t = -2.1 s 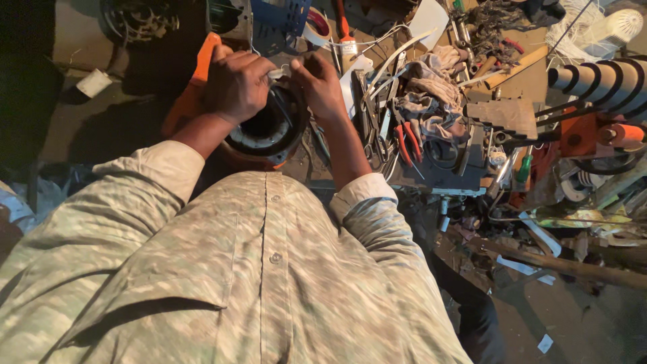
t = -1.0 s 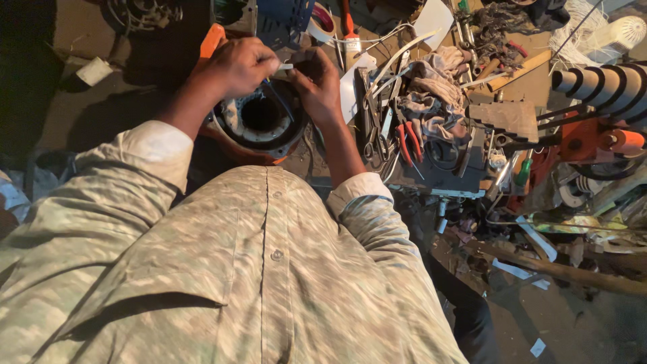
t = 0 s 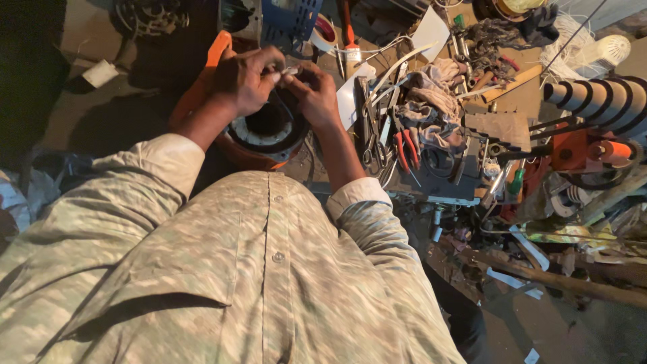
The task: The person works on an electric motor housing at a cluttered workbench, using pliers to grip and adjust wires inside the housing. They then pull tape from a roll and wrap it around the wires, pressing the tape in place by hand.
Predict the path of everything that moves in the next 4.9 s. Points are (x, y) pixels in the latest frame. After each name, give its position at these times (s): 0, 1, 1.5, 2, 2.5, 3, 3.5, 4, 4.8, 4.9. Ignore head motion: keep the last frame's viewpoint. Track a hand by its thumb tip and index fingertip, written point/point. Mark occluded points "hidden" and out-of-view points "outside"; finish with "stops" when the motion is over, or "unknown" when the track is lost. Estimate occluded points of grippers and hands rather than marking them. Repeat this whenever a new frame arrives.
bundle of colored wires with white sleeves: (287, 72) (287, 72) (286, 72) (289, 77) (289, 76) (282, 81) (280, 82) (276, 78) (278, 82) (278, 83)
left hand: (281, 72)/(282, 62) (288, 61)/(285, 58) (289, 71)/(284, 65) (290, 74)/(285, 71) (289, 74)/(286, 70) (283, 77)/(285, 70) (281, 79)/(286, 73) (264, 84)/(279, 71) (264, 81)/(272, 70) (267, 83)/(271, 73)
right hand: (279, 68)/(281, 66) (290, 61)/(284, 58) (286, 62)/(284, 67) (286, 68)/(288, 64) (287, 75)/(287, 60) (282, 77)/(283, 71) (282, 79)/(287, 75) (278, 74)/(284, 75) (271, 94)/(283, 71) (273, 95)/(285, 75)

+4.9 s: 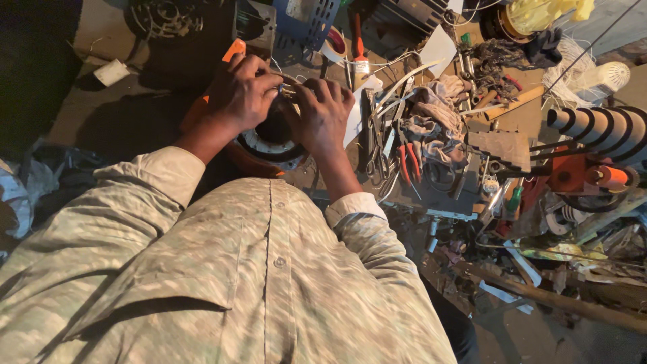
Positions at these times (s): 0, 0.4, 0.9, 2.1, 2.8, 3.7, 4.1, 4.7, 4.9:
bundle of colored wires with white sleeves: (286, 91) (282, 92) (284, 93) (294, 100) (295, 107) (287, 106) (288, 107) (279, 94) (281, 94)
left hand: (275, 90)/(280, 80) (277, 97)/(280, 84) (280, 97)/(286, 86) (277, 91)/(280, 93) (284, 92)/(277, 94) (273, 101)/(277, 101) (286, 110)/(286, 105) (265, 93)/(265, 88) (261, 95)/(267, 94)
right hand: (281, 103)/(294, 84) (280, 102)/(292, 82) (282, 106)/(290, 88) (313, 122)/(322, 109) (310, 154)/(318, 152) (286, 115)/(295, 105) (291, 117)/(294, 104) (292, 108)/(296, 100) (292, 107)/(295, 99)

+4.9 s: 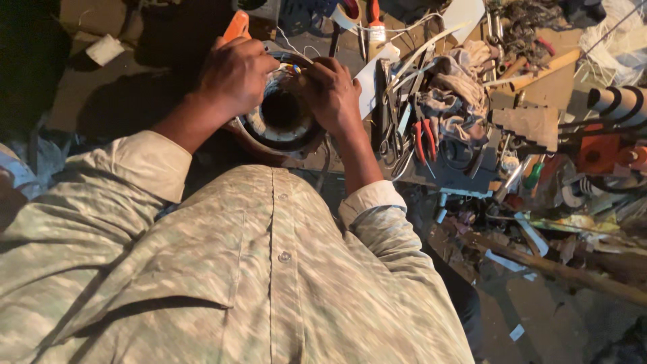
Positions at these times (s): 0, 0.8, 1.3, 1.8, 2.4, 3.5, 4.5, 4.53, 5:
bundle of colored wires with white sleeves: (288, 68) (284, 62) (290, 66) (289, 58) (294, 66) (289, 61) (292, 65) (293, 64) (292, 53)
left hand: (267, 70)/(273, 68) (286, 67)/(290, 54) (283, 64)/(282, 55) (279, 59)/(284, 51) (285, 60)/(274, 56) (290, 62)/(298, 51) (291, 73)/(293, 60) (291, 73)/(293, 60) (298, 68)/(299, 55)
right hand: (301, 82)/(304, 73) (292, 77)/(298, 59) (309, 70)/(311, 61) (309, 47)/(318, 28) (293, 85)/(300, 69) (303, 75)/(304, 56) (300, 81)/(301, 58) (300, 81)/(302, 59) (294, 77)/(305, 58)

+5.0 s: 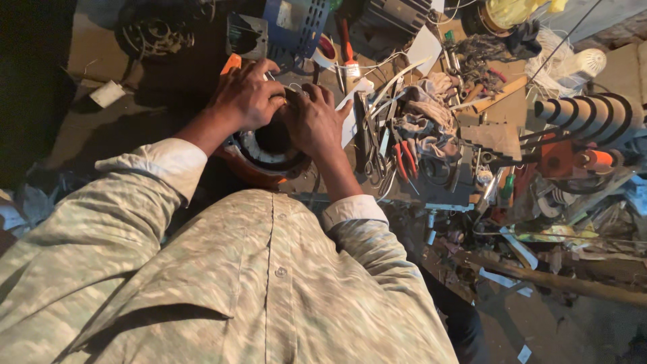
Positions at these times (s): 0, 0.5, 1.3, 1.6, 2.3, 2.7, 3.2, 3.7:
bundle of colored wires with white sleeves: (279, 89) (280, 94) (288, 110) (285, 107) (283, 104) stops
left hand: (285, 102)/(285, 91) (287, 105)/(285, 95) (291, 112)/(280, 99) (290, 116)/(280, 98) (287, 110)/(278, 95) (284, 106)/(278, 93) (286, 97)/(282, 87) (275, 89)/(284, 78)
right hand: (282, 109)/(291, 93) (281, 108)/(289, 97) (311, 169)/(313, 166) (309, 168)/(314, 168) (291, 130)/(297, 117) (285, 123)/(293, 109) (289, 115)/(291, 103) (287, 120)/(291, 107)

